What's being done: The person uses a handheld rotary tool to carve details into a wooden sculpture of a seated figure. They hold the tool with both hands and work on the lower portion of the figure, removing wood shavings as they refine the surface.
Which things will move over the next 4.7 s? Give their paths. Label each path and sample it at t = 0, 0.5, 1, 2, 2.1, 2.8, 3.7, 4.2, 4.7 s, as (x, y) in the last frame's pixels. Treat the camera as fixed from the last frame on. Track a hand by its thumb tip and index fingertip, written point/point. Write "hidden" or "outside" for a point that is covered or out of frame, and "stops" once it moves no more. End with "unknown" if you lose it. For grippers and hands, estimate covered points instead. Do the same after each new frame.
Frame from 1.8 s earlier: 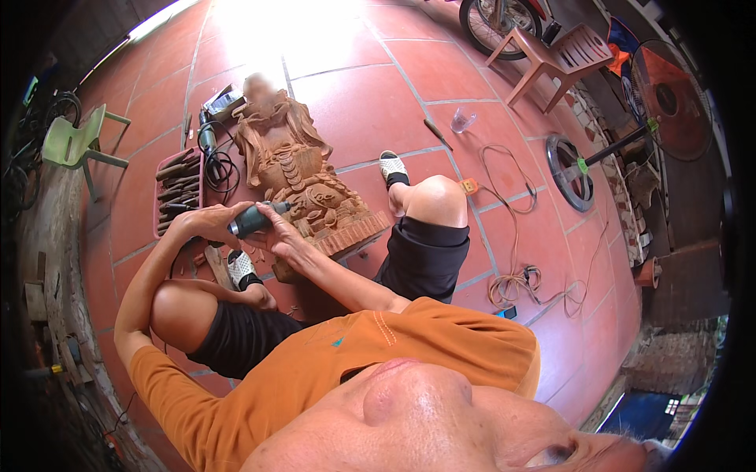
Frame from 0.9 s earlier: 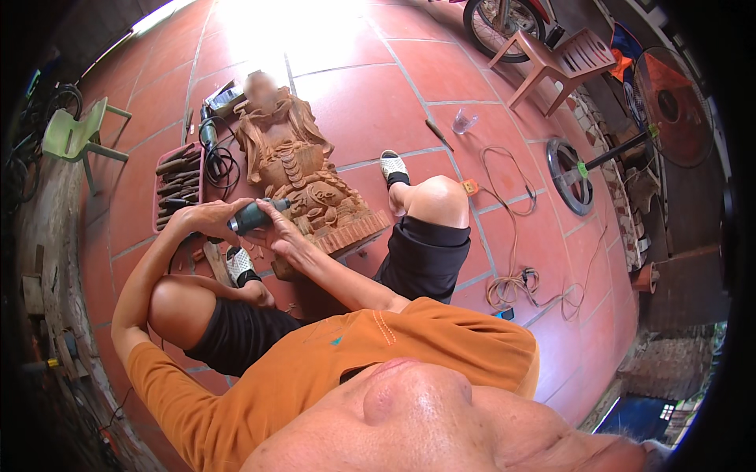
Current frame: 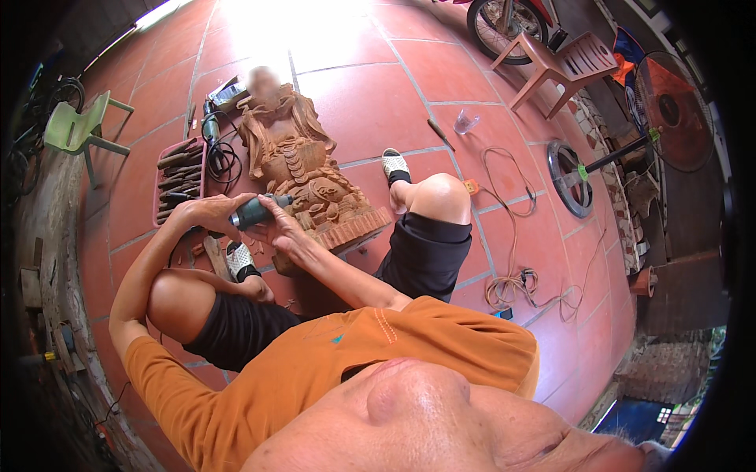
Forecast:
green handheld rotary tool: (248, 214) (245, 215) (245, 222) (243, 229) (239, 228) (246, 206) (250, 205) stops
left hand: (238, 245)/(253, 197) (237, 247)/(251, 197) (229, 251)/(254, 203) (228, 255)/(250, 207) (225, 255)/(246, 205) (234, 231)/(254, 185) (239, 236)/(252, 187) stops
right hand: (261, 197)/(254, 200) (257, 199)/(251, 203) (257, 209)/(251, 211) (262, 213)/(249, 220) (257, 212)/(244, 220) (264, 193)/(247, 201) stops

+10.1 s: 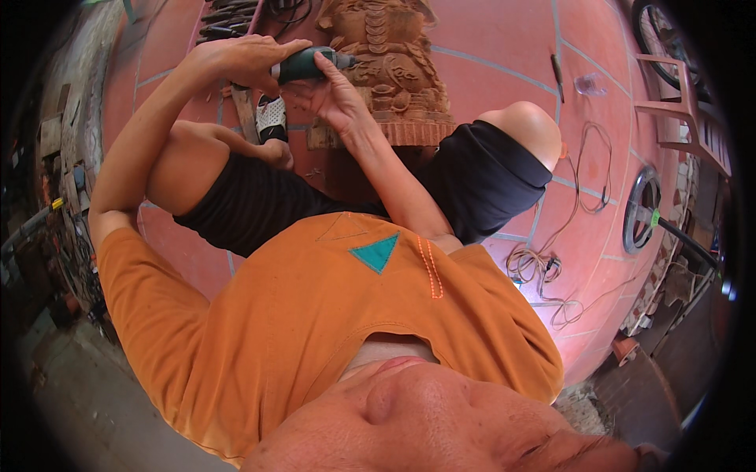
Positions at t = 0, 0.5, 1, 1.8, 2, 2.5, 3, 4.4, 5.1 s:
green handheld rotary tool: (295, 65) (290, 67) (290, 69) (284, 78) (283, 79) (289, 76) (294, 78) (285, 78) (281, 74)
left hand: (266, 90)/(313, 41) (260, 96)/(302, 41) (266, 98)/(303, 43) (256, 101)/(297, 52) (257, 103)/(298, 54) (260, 108)/(298, 55) (265, 109)/(299, 59) (263, 109)/(291, 63) (260, 104)/(287, 54)
right hand: (318, 55)/(299, 57) (312, 57)/(292, 61) (313, 59)/(294, 61) (307, 66)/(288, 71) (307, 67)/(286, 73) (312, 66)/(291, 71) (314, 67)/(295, 71) (307, 67)/(287, 71) (305, 61)/(283, 63)

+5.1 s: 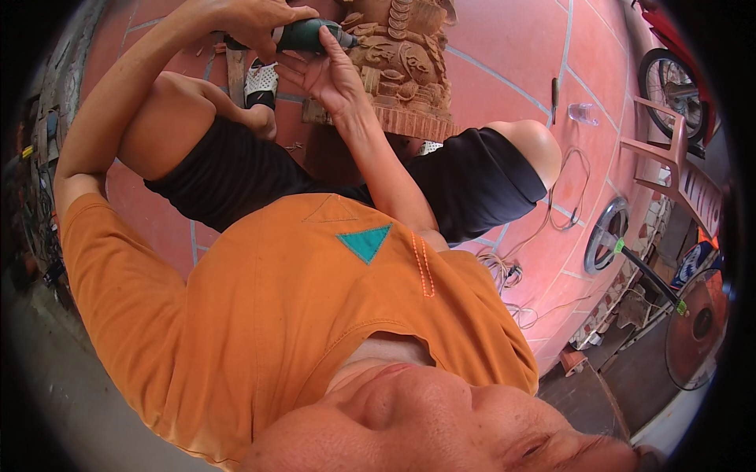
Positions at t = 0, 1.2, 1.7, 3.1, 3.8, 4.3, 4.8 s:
left hand: (269, 62)/(310, 17) (268, 63)/(310, 18) (263, 65)/(302, 20) (265, 66)/(300, 23) (260, 60)/(287, 27) (267, 65)/(309, 22) (256, 59)/(307, 17)

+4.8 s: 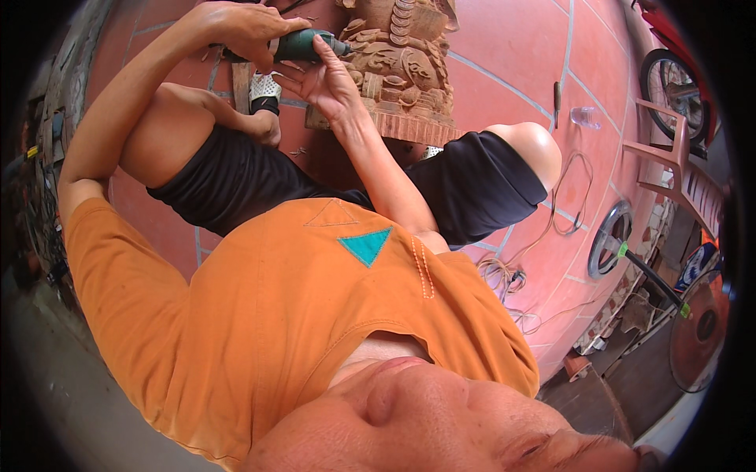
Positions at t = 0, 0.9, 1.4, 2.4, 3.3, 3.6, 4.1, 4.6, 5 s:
left hand: (259, 66)/(308, 23) (279, 66)/(318, 26) (277, 65)/(325, 24) (270, 69)/(319, 29) (272, 74)/(323, 32) (272, 70)/(324, 29) stops
right hand: (319, 39)/(296, 39) (336, 37)/(311, 35) (331, 38)/(305, 37) (330, 43)/(304, 43) stops

